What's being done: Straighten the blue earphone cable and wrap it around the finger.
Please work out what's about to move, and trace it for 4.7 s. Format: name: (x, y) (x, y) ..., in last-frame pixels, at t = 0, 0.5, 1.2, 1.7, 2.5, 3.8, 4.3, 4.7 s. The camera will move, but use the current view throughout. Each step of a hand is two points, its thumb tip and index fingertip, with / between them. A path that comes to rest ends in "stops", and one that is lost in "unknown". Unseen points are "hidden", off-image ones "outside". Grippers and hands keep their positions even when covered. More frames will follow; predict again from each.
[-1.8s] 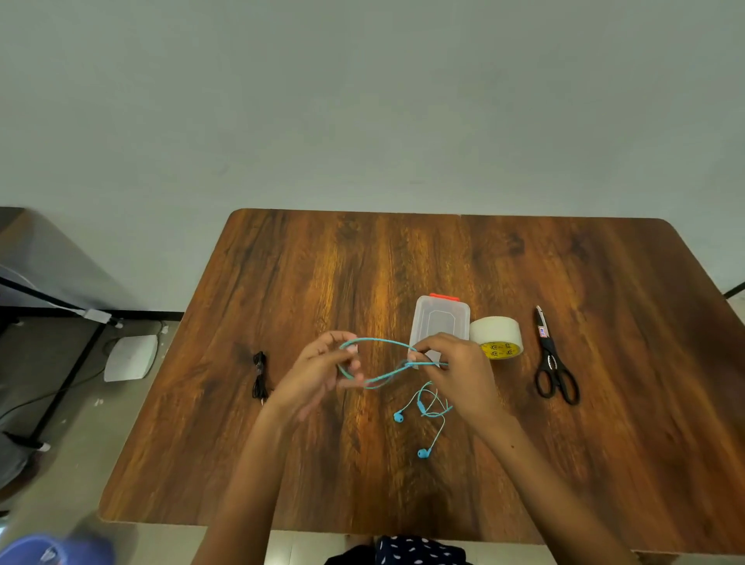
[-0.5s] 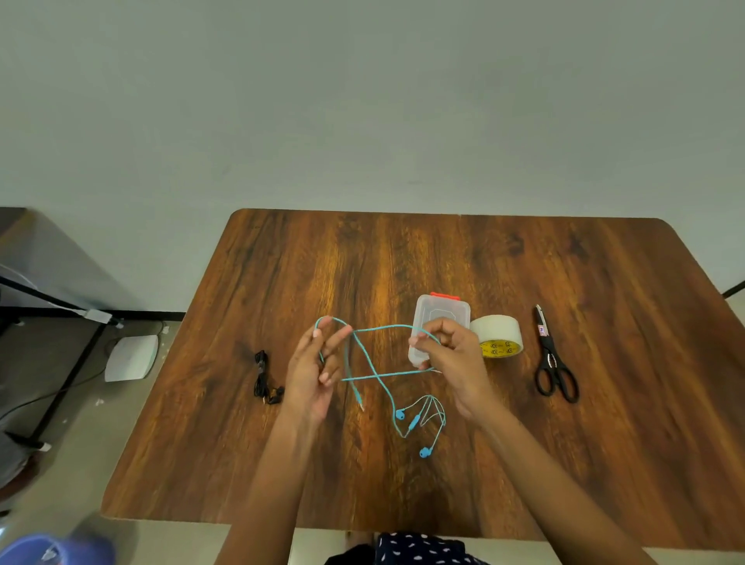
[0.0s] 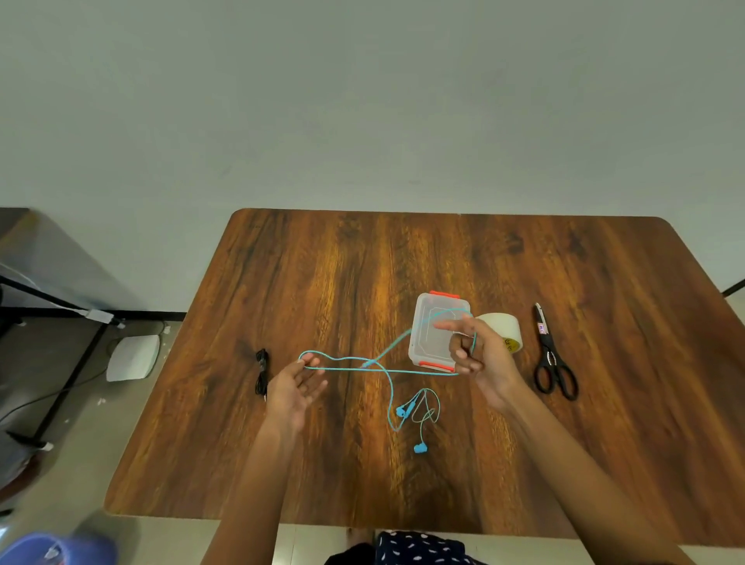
blue earphones: (391, 375) (420, 399) (417, 394) (418, 391) (366, 373) (372, 391) (366, 380) (376, 400)
left hand: (305, 364)/(316, 358) (401, 365)/(411, 343) (388, 342)/(389, 341) (385, 370)/(399, 356) (365, 359)/(335, 310) (379, 384)/(388, 328) (368, 365)/(343, 317) (374, 420)/(399, 371)
right hand: (457, 319)/(434, 324) (391, 346)/(403, 377) (391, 362)/(377, 334) (404, 335)/(399, 334) (371, 383)/(365, 378) (382, 375)/(369, 377) (369, 385)/(369, 384) (383, 374)/(380, 370)

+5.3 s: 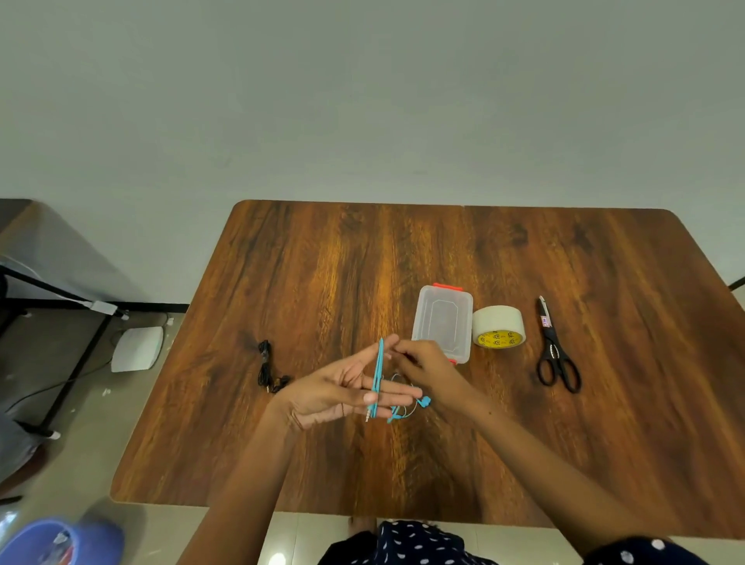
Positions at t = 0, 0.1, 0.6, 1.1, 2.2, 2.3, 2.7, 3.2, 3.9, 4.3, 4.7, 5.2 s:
blue earphones: (378, 386) (376, 384) (365, 354) (379, 406) (393, 401) (397, 405) (394, 377) (377, 366) (389, 407) (388, 396) (370, 361) (371, 365)
left hand: (385, 402)/(404, 340) (383, 393)/(398, 331) (377, 365)/(361, 313) (375, 435)/(410, 393) (394, 429)/(425, 376) (400, 432)/(432, 378) (406, 397)/(404, 341) (389, 392)/(369, 338) (385, 444)/(420, 385) (396, 424)/(414, 370) (381, 379)/(378, 333) (382, 390)/(365, 338)
right hand: (392, 355)/(381, 366) (390, 366)/(385, 380) (369, 389)/(376, 396) (392, 380)/(383, 377) (411, 345)/(399, 342) (409, 348)/(396, 345) (398, 385)/(394, 394) (381, 402)/(381, 397) (400, 360)/(398, 360) (398, 360)/(389, 361) (379, 391)/(373, 396) (378, 400)/(376, 398)

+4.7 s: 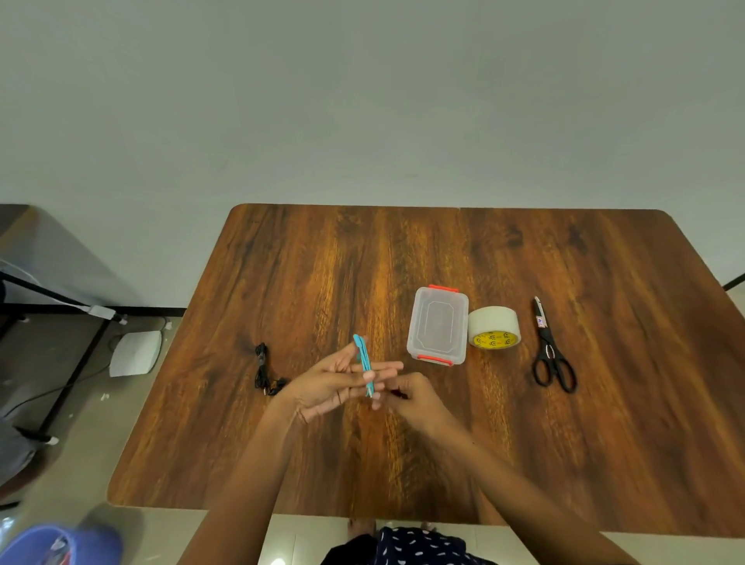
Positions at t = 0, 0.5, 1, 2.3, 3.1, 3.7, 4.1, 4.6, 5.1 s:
blue earphones: (365, 362) (366, 366) (378, 405) (376, 373) (380, 376) (377, 376) (382, 369) (378, 370) (374, 366)
left hand: (376, 380)/(374, 334) (378, 391)/(361, 340) (379, 440)/(402, 387) (365, 377)/(374, 365) (378, 374)/(388, 366) (366, 368)/(394, 368) (377, 370)/(401, 366) (380, 369)/(387, 363) (373, 364)/(379, 357)
right hand: (374, 392)/(369, 397) (374, 401)/(372, 399) (393, 378)/(389, 376) (395, 362)/(388, 359) (387, 372)/(384, 364) (372, 382)/(374, 363) (381, 378)/(380, 363) (380, 373)/(375, 359) (377, 369)/(375, 358)

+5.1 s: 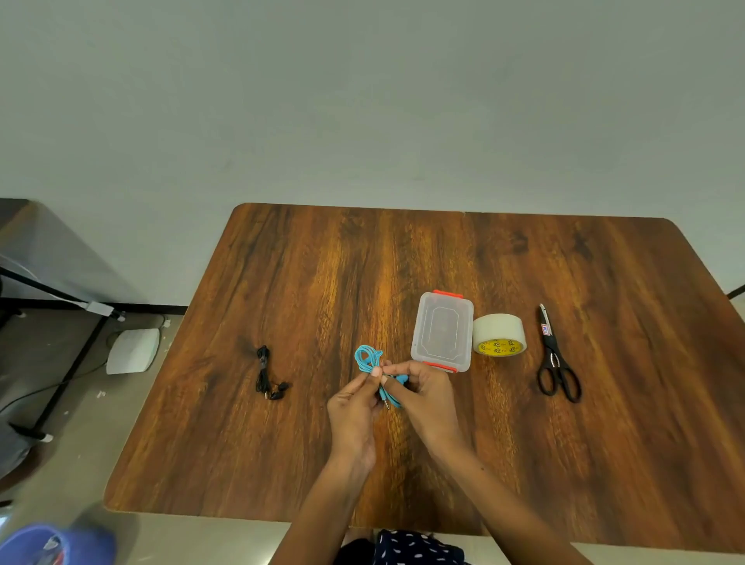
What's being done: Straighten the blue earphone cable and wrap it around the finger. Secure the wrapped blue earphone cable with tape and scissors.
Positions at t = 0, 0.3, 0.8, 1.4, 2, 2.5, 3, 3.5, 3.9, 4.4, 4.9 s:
blue earphones: (380, 374) (379, 377) (366, 379) (396, 370) (477, 346) (470, 346) (490, 356) (489, 363) (489, 368) (490, 364) (498, 353)
roll of clear tape with yellow core: (499, 335) (499, 335) (499, 335) (499, 335) (511, 332) (521, 338) (537, 362) (534, 360) (530, 362) (522, 363) (516, 360)
left hand: (378, 372)/(384, 364) (377, 375)/(385, 370) (368, 373)/(374, 368) (397, 363)/(406, 363) (478, 338)/(480, 339) (471, 341)/(474, 341) (493, 352)/(486, 341) (493, 357)/(482, 347) (491, 361)/(482, 351) (491, 359)/(487, 348) (498, 348)/(500, 344)
right hand: (382, 377)/(381, 366) (384, 379)/(376, 370) (374, 381)/(373, 374) (423, 372)/(418, 371) (514, 352)/(517, 333) (532, 348)/(528, 317) (548, 371)/(539, 340) (549, 366)/(539, 335) (545, 370)/(536, 336) (544, 377)/(535, 339) (540, 378)/(534, 337)

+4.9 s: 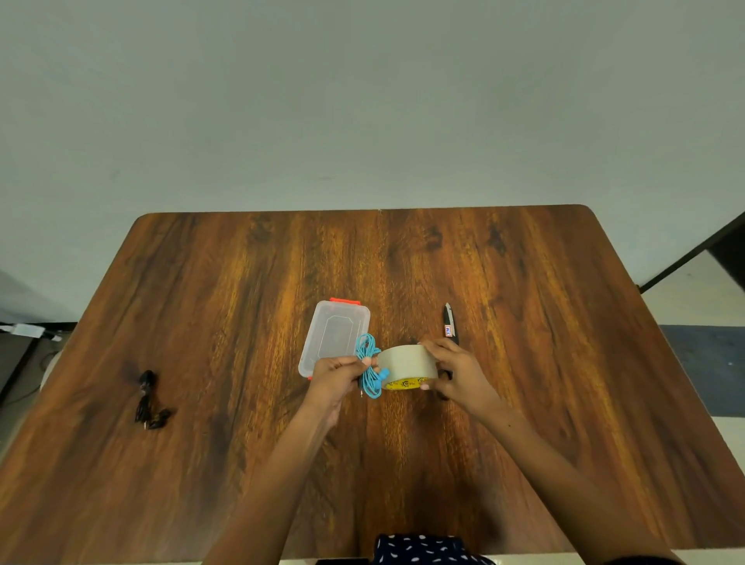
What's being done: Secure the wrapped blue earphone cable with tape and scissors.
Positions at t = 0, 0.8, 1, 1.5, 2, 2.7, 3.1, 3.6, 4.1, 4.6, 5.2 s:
blue earphones: (370, 366) (392, 353) (393, 355) (382, 363) (358, 376) (335, 387) (337, 387) (337, 385) (337, 381) (336, 382) (333, 386)
roll of clear tape with yellow core: (407, 367) (420, 368) (422, 369) (415, 374) (392, 380) stops
black scissors: (449, 330) (449, 330) (453, 345) (452, 352) (451, 369) (406, 462) (391, 459) (382, 445) (378, 446) (375, 432) (375, 434)
left hand: (370, 360)/(374, 355) (393, 348)/(398, 348) (394, 350)/(399, 349) (378, 357)/(386, 355) (356, 373)/(363, 369) (331, 385)/(338, 380) (333, 386)/(341, 379) (333, 383)/(340, 377) (332, 382)/(336, 374) (332, 383)/(339, 375) (331, 385)/(336, 382)
right hand: (422, 386)/(419, 343) (446, 379)/(447, 340) (451, 376)/(461, 362) (445, 383)/(462, 368) (446, 382)/(451, 371) (436, 486)/(416, 479) (416, 480)/(400, 483) (401, 465)/(383, 465) (402, 470)/(376, 468) (395, 450)/(369, 453) (393, 449)/(380, 449)

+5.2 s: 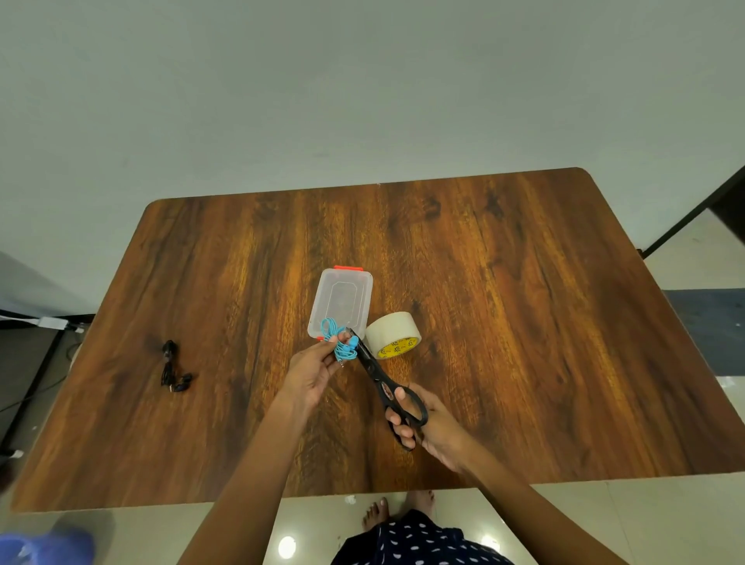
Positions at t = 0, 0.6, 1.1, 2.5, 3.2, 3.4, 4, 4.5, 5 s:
blue earphones: (340, 340) (331, 332) (325, 326) (278, 354) (246, 350) (244, 347) (263, 341) (269, 343) (267, 349)
black scissors: (381, 380) (377, 365) (421, 300) (427, 318) stops
small piece of clear tape: hidden hidden (344, 335) (295, 355) (263, 353) (265, 344) (273, 341) (275, 333) (275, 340)
left hand: (338, 339)/(343, 336) (326, 328)/(337, 322) (319, 323)/(335, 316) (271, 348)/(293, 346) (241, 347)/(257, 346) (240, 342)/(255, 340) (259, 337)/(273, 331) (269, 342)/(279, 332) (265, 348)/(276, 336)
right hand: (396, 389)/(386, 393) (404, 367)/(379, 389) (418, 322)/(431, 313) (292, 338)/(289, 345) (265, 350)/(258, 350) (277, 330)/(270, 332) (284, 326)/(280, 323) (269, 337)/(283, 330) (264, 345)/(276, 338)

